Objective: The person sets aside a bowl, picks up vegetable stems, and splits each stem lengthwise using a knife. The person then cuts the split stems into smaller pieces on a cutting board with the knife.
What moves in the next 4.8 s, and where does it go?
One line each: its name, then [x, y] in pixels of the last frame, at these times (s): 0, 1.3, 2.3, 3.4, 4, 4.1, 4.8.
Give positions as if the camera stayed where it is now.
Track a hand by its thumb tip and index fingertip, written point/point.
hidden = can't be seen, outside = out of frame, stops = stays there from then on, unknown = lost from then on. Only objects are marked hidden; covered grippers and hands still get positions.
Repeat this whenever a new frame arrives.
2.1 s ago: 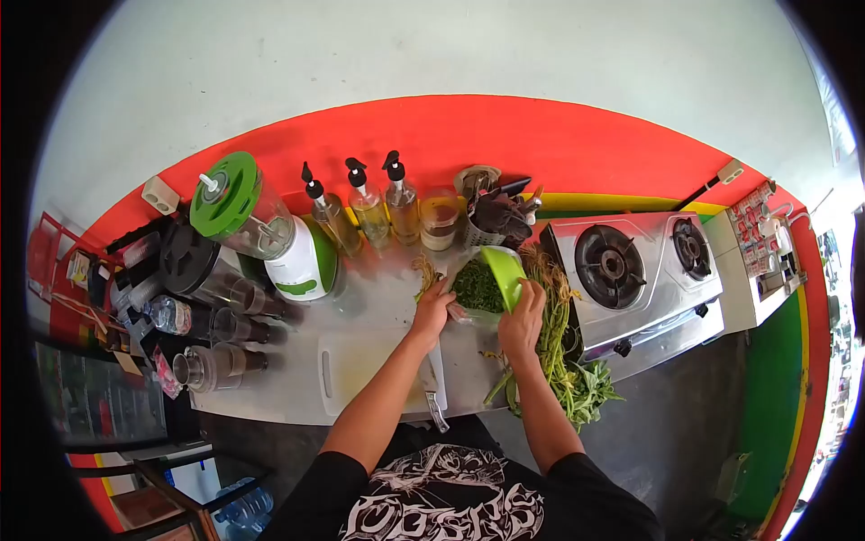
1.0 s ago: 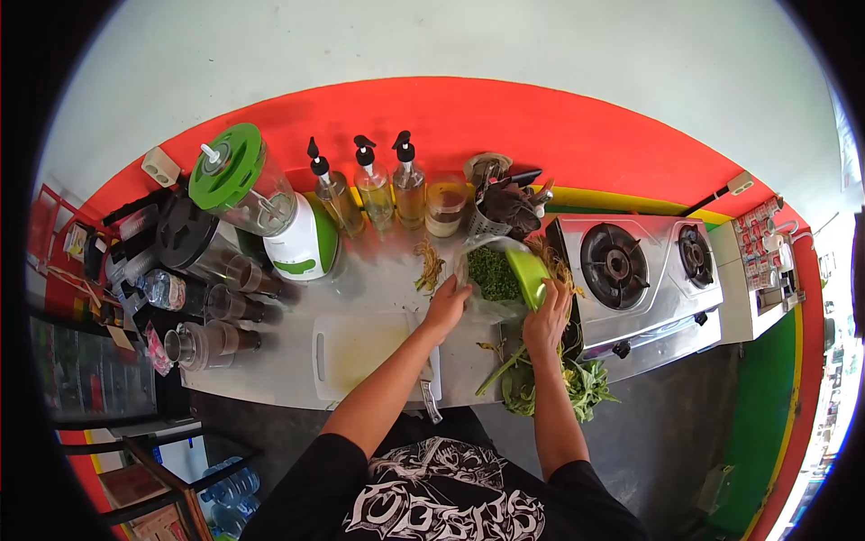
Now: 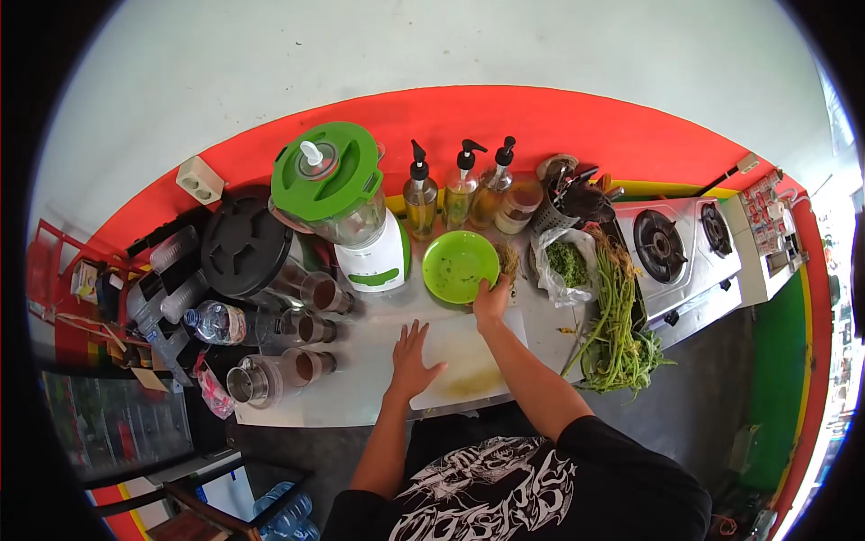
steel kitchen knife: [517, 362] [517, 362] [517, 362] [542, 376] [512, 366] [513, 369] [535, 350]
green vegetable stem: [574, 350] [600, 351] [525, 347] [461, 358] [460, 357] [460, 356] [468, 346]
left hand: [440, 360]/[424, 325] [594, 352]/[595, 339] [490, 376]/[500, 375] [484, 362]/[488, 355] [482, 359]/[485, 354] [481, 359]/[484, 354] [510, 339]/[509, 333]
right hand: [484, 278]/[495, 275] [634, 374]/[635, 371] [551, 342]/[546, 335] [543, 384]/[549, 376] [533, 394]/[544, 390] [531, 397]/[542, 392] [553, 386]/[563, 384]

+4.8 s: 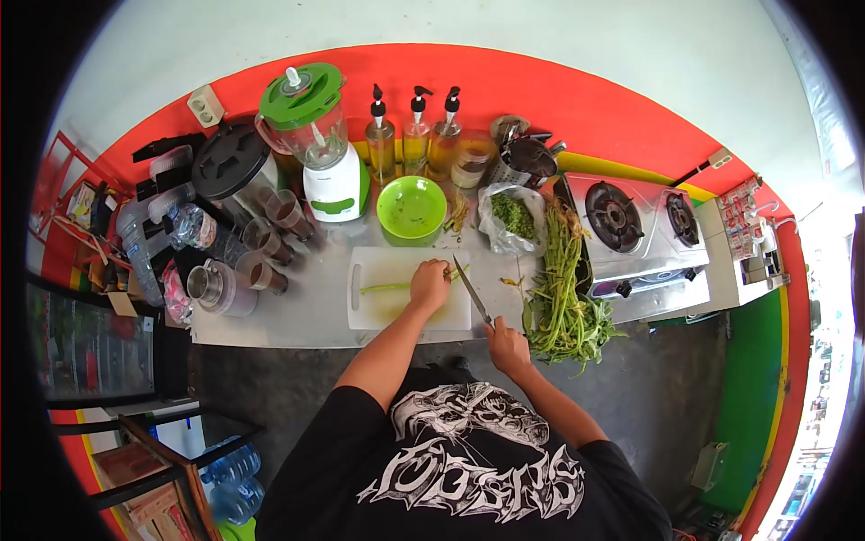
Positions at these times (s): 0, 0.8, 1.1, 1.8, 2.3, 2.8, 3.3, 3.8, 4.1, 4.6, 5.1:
steel kitchen knife: [473, 292] [436, 293] [432, 294] [422, 288] [427, 277] [436, 295] [463, 292] [437, 294] [428, 292] stops
green vegetable stem: [411, 284] [424, 281] [424, 282] [419, 278] [383, 279] [431, 308] [461, 328] [423, 294] [405, 289] [393, 292] [395, 298]
left hand: [448, 277]/[448, 271] [401, 289]/[402, 281] [401, 288]/[403, 281] [397, 291]/[401, 286] [383, 274]/[386, 269] [437, 306]/[431, 292] [467, 325]/[468, 317] [438, 311]/[435, 295] [422, 309]/[419, 292] [407, 309]/[404, 287] [414, 317]/[412, 298]
right hand: [487, 328]/[498, 329] [453, 324]/[465, 323] [446, 325]/[458, 325] [423, 318]/[436, 322] [437, 312]/[447, 310] [452, 334]/[456, 329] [479, 339]/[477, 336] [474, 333]/[456, 336] [458, 339]/[442, 339] [450, 340]/[430, 329] [448, 340]/[427, 338]

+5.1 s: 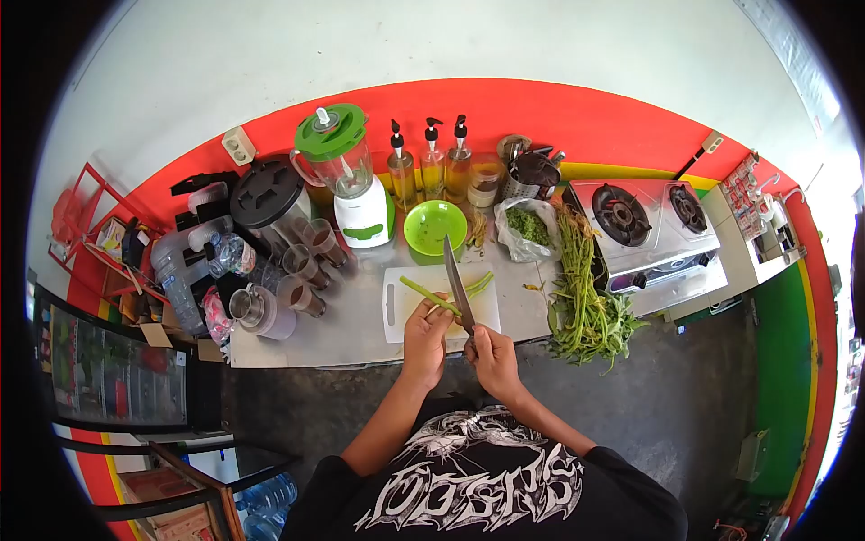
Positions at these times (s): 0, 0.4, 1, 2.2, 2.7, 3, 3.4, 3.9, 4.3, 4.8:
steel kitchen knife: [458, 287] [446, 287] [430, 302] [431, 305] [425, 309] [422, 309] [424, 320] [426, 319] stops
green vegetable stem: [430, 295] [421, 293] [405, 290] [406, 284] [401, 293] [400, 297] [403, 299] [411, 301] [414, 296] [420, 297]
left hand: [447, 310]/[444, 295] [435, 304]/[442, 297] [411, 300]/[420, 294] [409, 292]/[416, 287] [407, 300]/[414, 294] [405, 304]/[412, 297] [404, 306]/[412, 299] [417, 312]/[425, 306] [415, 303]/[426, 303] [414, 300]/[426, 302]
right hand: [479, 327]/[460, 330] [473, 326]/[456, 318] [455, 333]/[449, 321] [460, 327]/[449, 312] [455, 336]/[446, 323] [455, 340]/[443, 330] [453, 343]/[442, 332] [454, 339]/[443, 328] [456, 334]/[449, 321] [452, 332]/[445, 317]

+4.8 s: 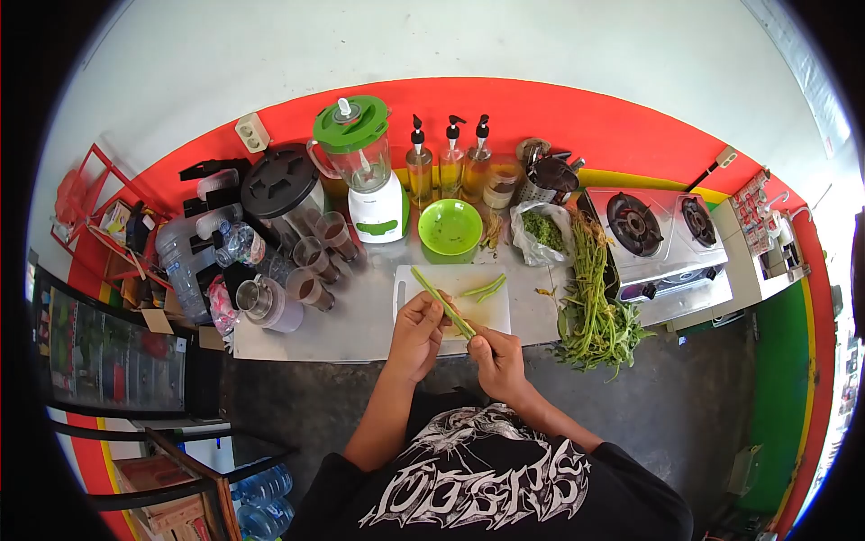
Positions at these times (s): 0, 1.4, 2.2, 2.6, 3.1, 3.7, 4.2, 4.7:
steel kitchen knife: [450, 318] [441, 308] [455, 306] [459, 305] [455, 311] [459, 306] [440, 277] [424, 298]
green vegetable stem: [441, 300] [442, 303] [458, 303] [465, 307] [459, 312] [465, 319] [463, 303] [436, 307]
left hand: [435, 303]/[447, 305] [430, 298]/[442, 296] [444, 299]/[457, 296] [449, 289]/[456, 293] [437, 285]/[445, 283] [443, 292]/[450, 286] [436, 297]/[455, 295] [432, 320]/[432, 325]
right hand: [471, 337]/[464, 321] [468, 338]/[457, 317] [475, 338]/[466, 309] [480, 341]/[472, 311] [473, 341]/[463, 315] [476, 332]/[464, 304] [472, 325]/[474, 295] [443, 316]/[446, 307]

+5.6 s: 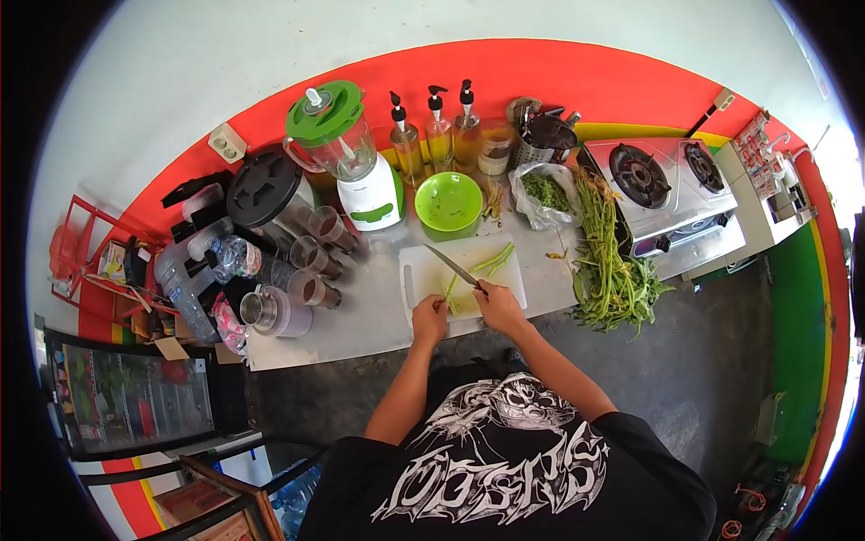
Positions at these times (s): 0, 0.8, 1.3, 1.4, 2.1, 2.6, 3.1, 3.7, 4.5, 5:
steel kitchen knife: [458, 270] [448, 251] [429, 271] [431, 271] [445, 274] [441, 273] [435, 274] [422, 279] stops
green vegetable stem: [446, 293] [428, 259] [408, 253] [410, 253] [432, 260] [429, 258] [426, 259] [408, 261] [425, 258] [422, 256]
left hand: [447, 303]/[444, 299] [437, 272]/[436, 264] [422, 270]/[418, 256] [423, 270]/[418, 257] [441, 274]/[444, 265] [444, 275]/[451, 270] [440, 271]/[446, 272] [430, 273]/[434, 270] [439, 277]/[450, 269] [435, 276]/[446, 269]
right hand: [477, 291]/[481, 290] [458, 290]/[452, 278] [459, 297]/[445, 277] [459, 297]/[446, 277] [465, 295]/[456, 268] [464, 294]/[457, 260] [464, 300]/[457, 268] [451, 305]/[444, 272] [462, 301]/[454, 270] [459, 301]/[450, 270]

